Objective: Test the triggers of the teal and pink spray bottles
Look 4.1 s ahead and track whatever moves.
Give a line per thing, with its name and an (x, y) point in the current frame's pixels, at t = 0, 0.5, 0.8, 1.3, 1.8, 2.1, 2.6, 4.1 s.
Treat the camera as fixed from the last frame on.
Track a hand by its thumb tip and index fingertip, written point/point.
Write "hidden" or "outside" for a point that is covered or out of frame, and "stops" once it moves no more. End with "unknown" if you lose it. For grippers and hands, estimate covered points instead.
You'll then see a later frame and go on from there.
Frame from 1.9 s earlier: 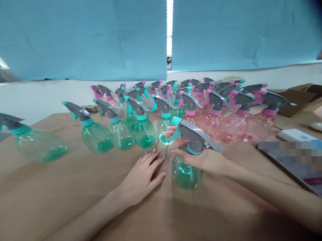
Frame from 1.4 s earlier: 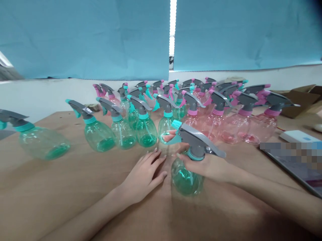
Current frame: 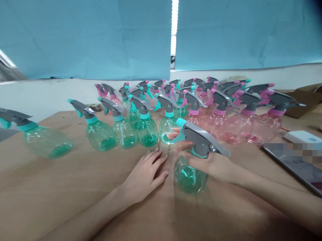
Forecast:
right hand: (182, 152)/(170, 137) (184, 153)/(178, 149) (182, 153)/(174, 151) (182, 153)/(175, 151) (181, 153)/(171, 145) (181, 153)/(174, 146) (182, 154)/(177, 151) (181, 152)/(168, 148)

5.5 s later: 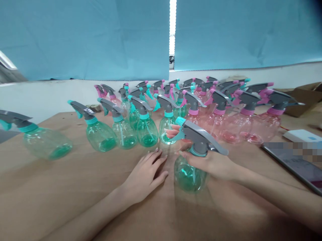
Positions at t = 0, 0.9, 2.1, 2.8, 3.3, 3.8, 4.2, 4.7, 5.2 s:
teal spray bottle with grey head: (194, 159) (195, 159) (195, 160) (194, 161) (152, 169) (56, 178) (64, 149) (73, 138) (69, 138)
left hand: (167, 173)/(168, 157) (166, 173)/(167, 157) (167, 172)/(168, 157) (168, 177)/(170, 160) (151, 203)/(146, 164) unknown
right hand: (182, 152)/(168, 147) (184, 153)/(170, 144) (182, 154)/(167, 137) (179, 154)/(170, 138) (136, 160)/(129, 148) (12, 185)/(37, 160) (83, 148)/(93, 136) (86, 143)/(102, 125) (83, 144)/(100, 129)

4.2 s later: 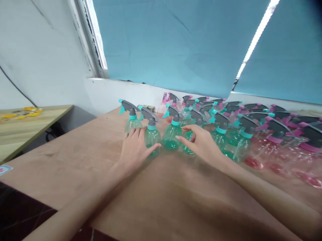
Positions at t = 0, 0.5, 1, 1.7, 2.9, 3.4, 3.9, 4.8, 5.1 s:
teal spray bottle with grey head: (152, 133) (154, 127) (153, 126) (154, 121) stops
teal spray bottle with grey head: (173, 129) (173, 129) (173, 130) (191, 156) hidden (314, 181) (314, 180) (313, 179) (300, 180)
left hand: (160, 144)/(148, 131) (159, 134)/(150, 123) (158, 135)/(149, 120) (192, 177)/(183, 145) (279, 215)/(266, 172) (258, 201)/(252, 174) (256, 200)/(248, 173) stops
right hand: (179, 137)/(181, 130) (172, 134)/(178, 123) (168, 134)/(176, 126) (192, 170)/(191, 147) unknown

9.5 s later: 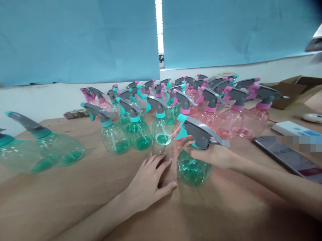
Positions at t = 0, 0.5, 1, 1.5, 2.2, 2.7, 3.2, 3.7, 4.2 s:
right hand: (190, 151)/(179, 140) (190, 149)/(184, 146) (187, 148)/(177, 136) (187, 147)/(178, 141) (187, 148)/(183, 145) (185, 147)/(181, 146) (188, 149)/(182, 147) (190, 151)/(181, 137) (189, 151)/(182, 145)

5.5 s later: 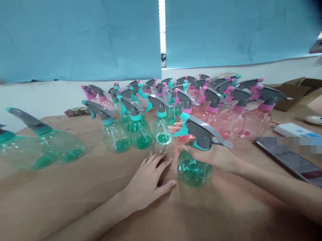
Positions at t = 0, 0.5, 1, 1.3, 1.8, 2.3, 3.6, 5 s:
teal spray bottle with grey head: (198, 155) (197, 154) (198, 154) (197, 154) (198, 154) (200, 155) (69, 170) (73, 146)
left hand: (174, 183)/(172, 160) (174, 182)/(173, 160) (173, 182)/(172, 160) (173, 183)/(172, 160) (173, 183)/(172, 160) (173, 182)/(172, 160) (83, 192)/(75, 167) (73, 188)/(76, 176)
right hand: (186, 146)/(186, 144) (183, 147)/(185, 148) (185, 147)/(186, 150) (186, 148)/(187, 149) (188, 149)/(184, 147) (190, 151)/(179, 143) (41, 182)/(72, 158) (103, 145)/(112, 139)

